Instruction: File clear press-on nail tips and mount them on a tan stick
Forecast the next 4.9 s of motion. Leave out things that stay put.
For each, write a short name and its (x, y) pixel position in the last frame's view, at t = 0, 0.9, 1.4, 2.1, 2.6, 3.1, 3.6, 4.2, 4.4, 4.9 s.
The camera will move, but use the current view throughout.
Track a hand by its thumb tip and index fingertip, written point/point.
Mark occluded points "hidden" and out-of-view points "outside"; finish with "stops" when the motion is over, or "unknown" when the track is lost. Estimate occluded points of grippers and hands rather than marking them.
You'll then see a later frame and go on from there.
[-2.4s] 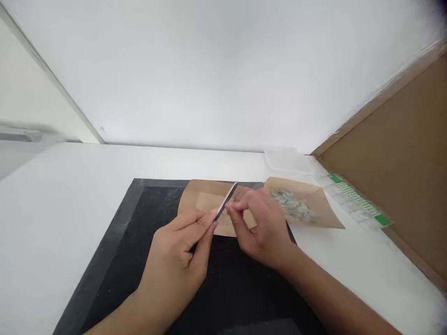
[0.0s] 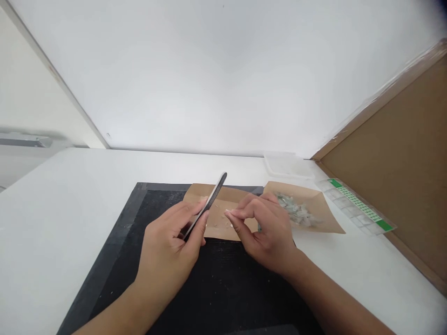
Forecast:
black nail file: (207, 207) (218, 218) (217, 218) (218, 214) (214, 214) (214, 214) (213, 213) (210, 207) (216, 213) (216, 216)
clear press-on nail tip: (226, 212) (227, 230) (227, 233) (223, 233) (223, 230) (223, 231) (222, 232) (229, 228) (228, 230) (227, 233)
left hand: (207, 216)/(212, 201) (211, 234)/(233, 229) (220, 233)/(231, 230) (225, 227)/(223, 237) (221, 227)/(219, 237) (220, 226)/(218, 238) (214, 223)/(216, 238) (213, 222)/(218, 223) (217, 231)/(224, 229) (216, 234)/(224, 236)
right hand: (232, 212)/(242, 223) (224, 228)/(233, 235) (228, 228)/(237, 234) (224, 232)/(237, 241) (225, 232)/(237, 239) (228, 229)/(243, 247) (228, 231)/(241, 248) (232, 228)/(245, 235) (232, 231)/(246, 242) (237, 233)/(249, 249)

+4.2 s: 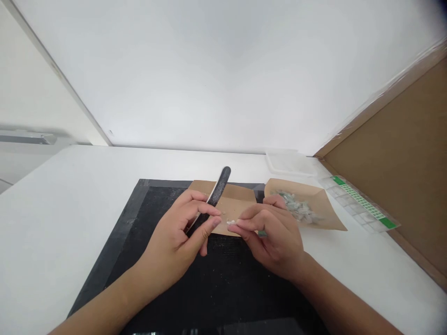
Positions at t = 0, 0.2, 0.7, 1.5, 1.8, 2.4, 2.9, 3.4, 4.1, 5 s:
black nail file: (211, 203) (217, 208) (217, 212) (219, 209) (217, 208) (208, 194) (202, 191) (202, 191) stops
clear press-on nail tip: (230, 223) (228, 225) (228, 228) (223, 226) (223, 220) (230, 217) (265, 217) hidden hidden hidden
left hand: (214, 218)/(219, 219) (218, 226)/(225, 225) (216, 229)/(225, 231) (201, 227)/(214, 227) (198, 227)/(215, 221) (204, 210)/(205, 211) (202, 208)/(202, 210) (202, 208)/(204, 210) (200, 207)/(205, 208) (203, 212)/(207, 211)
right hand: (233, 224)/(246, 231) (233, 226)/(247, 237) (237, 228)/(250, 244) (225, 223)/(241, 241) (227, 219)/(242, 236) (234, 217)/(251, 228) (274, 204)/(275, 204) (270, 205)/(269, 205) (264, 218)/(263, 215) (286, 192)/(282, 194)

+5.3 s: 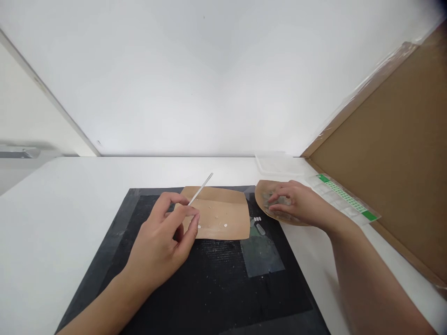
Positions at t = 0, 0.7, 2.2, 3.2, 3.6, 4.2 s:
black nail file: (193, 198) (194, 199) (206, 202) (194, 207) stops
clear press-on nail tip: hidden (272, 192) (248, 210) (222, 234) (220, 233) (220, 230)
left hand: (192, 218)/(196, 217) (193, 221)/(197, 219) (198, 221)/(207, 205) (210, 236)/(224, 227) (209, 231)/(220, 231) (211, 232)/(219, 239)
right hand: (270, 205)/(271, 206) (272, 193)/(274, 193) (247, 212)/(258, 212) (221, 250)/(231, 230) (219, 251)/(226, 234) (219, 229)/(223, 238)

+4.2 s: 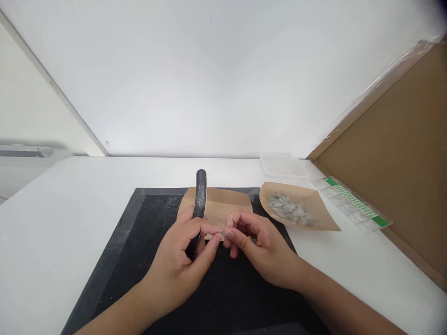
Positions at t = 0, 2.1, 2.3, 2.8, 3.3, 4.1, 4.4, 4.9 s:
clear press-on nail tip: (224, 232) (261, 197) (258, 200) (251, 200) (254, 197) (248, 206) (255, 207) (254, 210)
left hand: (215, 234)/(223, 241) (205, 231)/(202, 193) (205, 232)/(201, 193) (206, 233)/(201, 193) (202, 223)/(197, 190) (204, 226)/(199, 191) stops
right hand: (223, 231)/(228, 240) (263, 196)/(270, 214) (261, 198)/(265, 213) (254, 200)/(255, 212) (257, 195)/(259, 207) (253, 206)/(259, 217) (258, 208)/(272, 222) (257, 211)/(273, 221)

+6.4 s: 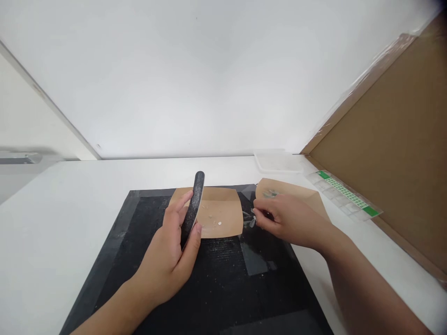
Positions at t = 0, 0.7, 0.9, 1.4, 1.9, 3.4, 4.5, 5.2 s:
right hand: (258, 213)/(276, 221) (254, 209)/(269, 219) (253, 210)/(269, 219) (251, 212)/(267, 220) (255, 212)/(271, 221) (256, 209)/(271, 218) (254, 208)/(270, 217) (258, 206)/(275, 214)

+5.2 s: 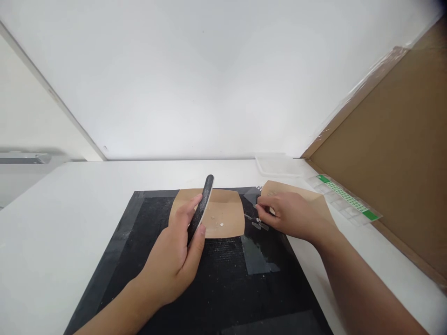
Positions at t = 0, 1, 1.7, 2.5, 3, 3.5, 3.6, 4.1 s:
black nail file: (200, 210) (210, 215) (219, 227) (211, 222) (209, 223) (208, 220) (211, 217) (211, 217)
clear press-on nail tip: (256, 207) (231, 212) (226, 214) (216, 217) (212, 219) (214, 213) (218, 208) (219, 206)
left hand: (202, 228)/(199, 195) (211, 225)/(215, 205) (219, 229)/(223, 222) (213, 225)/(213, 236) (211, 225)/(211, 241) stops
right hand: (259, 208)/(276, 216) (238, 216)/(232, 214) (230, 215)/(232, 220) (222, 212)/(229, 225) (220, 213)/(229, 227) (221, 208)/(229, 222) stops

